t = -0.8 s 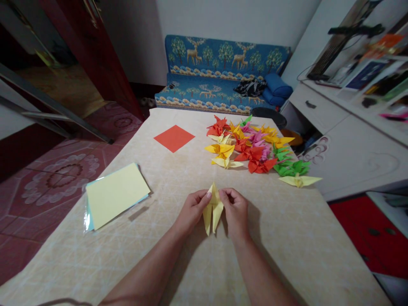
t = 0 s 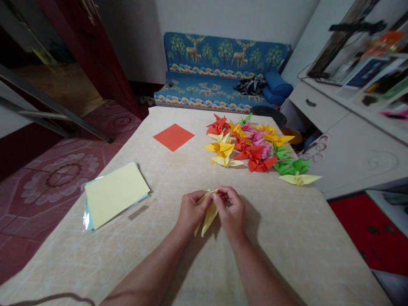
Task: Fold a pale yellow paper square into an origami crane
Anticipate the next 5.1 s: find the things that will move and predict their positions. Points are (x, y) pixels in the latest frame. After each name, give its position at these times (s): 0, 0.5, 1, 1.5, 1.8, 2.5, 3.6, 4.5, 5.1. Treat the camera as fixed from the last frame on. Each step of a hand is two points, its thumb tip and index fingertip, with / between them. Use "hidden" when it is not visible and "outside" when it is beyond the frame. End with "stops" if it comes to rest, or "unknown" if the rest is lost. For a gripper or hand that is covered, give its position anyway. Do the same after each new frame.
left hand: (214, 196)/(216, 198) (215, 200)/(220, 196) (213, 195)/(217, 201) (216, 196)/(217, 206) (216, 197)/(217, 207) (217, 197)/(218, 195) (218, 200)/(220, 194) (215, 194)/(216, 192) (216, 195)/(216, 195)

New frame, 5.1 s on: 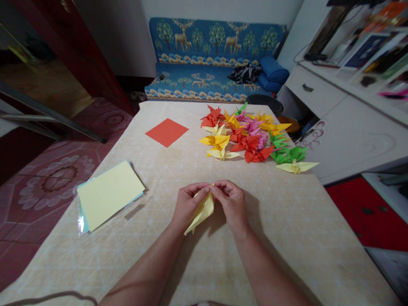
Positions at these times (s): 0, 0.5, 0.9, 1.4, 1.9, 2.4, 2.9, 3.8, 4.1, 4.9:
pale yellow partly folded origami paper: (203, 209) (205, 212) (207, 209) (208, 194) (206, 194) (206, 199) (208, 201) (208, 207) stops
left hand: (212, 189)/(212, 188) (213, 191)/(213, 192) (213, 191)/(211, 188) (205, 185)/(203, 177) (209, 187)/(208, 187) (208, 186)/(208, 190) (204, 183)/(207, 185) (203, 184)/(208, 186) (202, 184)/(207, 185) (203, 184)/(202, 182)
right hand: (213, 186)/(213, 186) (216, 186)/(216, 190) (217, 184)/(217, 187) (213, 187)/(214, 186) (214, 189)/(212, 188) (212, 190)/(211, 194) (213, 188)/(211, 192) (210, 191)/(210, 197) (211, 192)/(211, 198) (211, 192)/(209, 195)

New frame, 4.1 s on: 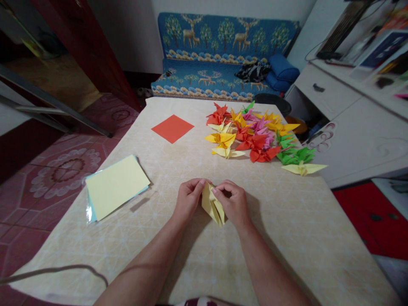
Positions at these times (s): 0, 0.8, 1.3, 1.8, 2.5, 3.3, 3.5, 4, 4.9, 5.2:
pale yellow partly folded origami paper: (212, 202) (210, 203) (208, 201) (208, 190) (207, 180) (217, 178) (219, 180) (212, 179) (213, 192) (213, 192)
left hand: (207, 181)/(212, 182) (207, 180)/(206, 178) (211, 184)/(207, 172) (201, 175)/(199, 164) (204, 178)/(189, 161) (210, 183)/(204, 170) (212, 184)/(206, 171) (206, 180)/(200, 170) (212, 196)/(213, 196) (214, 196)/(212, 195)
right hand: (216, 189)/(215, 195) (215, 189)/(213, 192) (214, 190)/(214, 193) (217, 187)/(220, 181) (212, 191)/(219, 174) (222, 182)/(223, 186) (229, 179)/(227, 191) (230, 183)/(232, 177) (228, 195)/(224, 195) (230, 194)/(227, 196)

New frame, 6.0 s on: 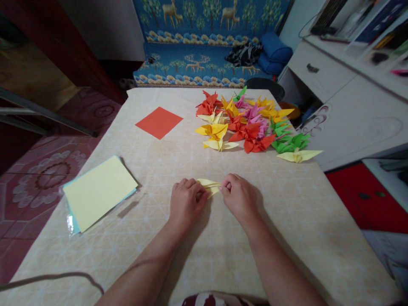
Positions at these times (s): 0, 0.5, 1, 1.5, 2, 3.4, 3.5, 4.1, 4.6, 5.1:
pale yellow partly folded origami paper: (207, 188) (208, 187) (208, 187) (206, 187) (205, 188) (204, 191) (204, 191) (206, 189) (203, 190) (199, 192)
left hand: (208, 192)/(205, 195) (207, 192)/(204, 195) (207, 193)/(205, 191) (209, 192)/(209, 179) (206, 191)/(206, 176) (199, 187)/(205, 187) (199, 188)/(206, 185) (204, 203)/(206, 191) (191, 188)/(196, 176) (192, 191)/(194, 176)
right hand: (224, 187)/(225, 189) (221, 197)/(214, 187) (233, 194)/(227, 190) (221, 187)/(213, 181) (220, 186)/(215, 184) (211, 185)/(207, 186) (211, 187)/(207, 186) (224, 192)/(215, 186) (213, 181)/(212, 180) (203, 185)/(206, 186)

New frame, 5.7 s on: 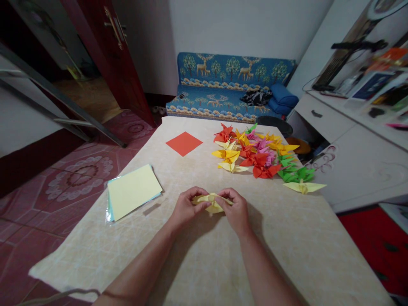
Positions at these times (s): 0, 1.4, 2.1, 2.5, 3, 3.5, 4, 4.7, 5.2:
pale yellow partly folded origami paper: (212, 203) (212, 204) (211, 205) (210, 204) (211, 205) (209, 204) (209, 204) (209, 191) (208, 186)
left hand: (211, 203)/(207, 198) (205, 202)/(209, 199) (204, 199)/(203, 201) (207, 202)/(207, 201) (205, 200)/(207, 202) (208, 202)/(210, 203) (207, 203)/(210, 204) (210, 199)/(212, 207) (203, 193)/(206, 200)
right hand: (218, 198)/(219, 197) (217, 198)/(218, 197) (216, 199)/(217, 199) (216, 199)/(216, 201) (216, 198)/(216, 201) (212, 201)/(211, 201) (215, 201)/(213, 204) (218, 201)/(212, 206) (221, 194)/(218, 197)

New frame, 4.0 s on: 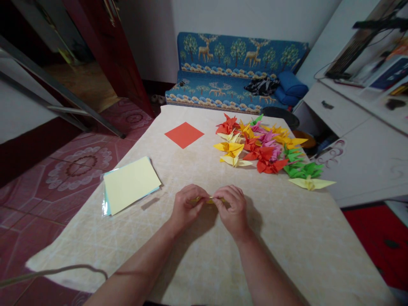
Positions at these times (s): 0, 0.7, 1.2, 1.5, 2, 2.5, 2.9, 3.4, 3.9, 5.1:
pale yellow partly folded origami paper: (210, 201) (210, 187) (210, 181) (216, 185) (217, 185) (211, 187) (207, 194) (210, 212) (214, 208) (212, 205)
left hand: (208, 199)/(211, 201) (211, 195)/(213, 204) (204, 189)/(207, 196) (206, 190)/(209, 196) (208, 190)/(207, 187) (203, 188)/(200, 194) (199, 187)/(193, 177) (213, 199)/(209, 197) (215, 200)/(212, 201) (210, 202)/(212, 202)
right hand: (216, 197)/(214, 200) (219, 197)/(213, 202) (223, 191)/(220, 193) (217, 191)/(220, 205) (218, 191)/(219, 204) (212, 193)/(212, 203) (224, 190)/(209, 187) (210, 197)/(211, 198) (213, 196)/(217, 196) (212, 200)/(213, 199)

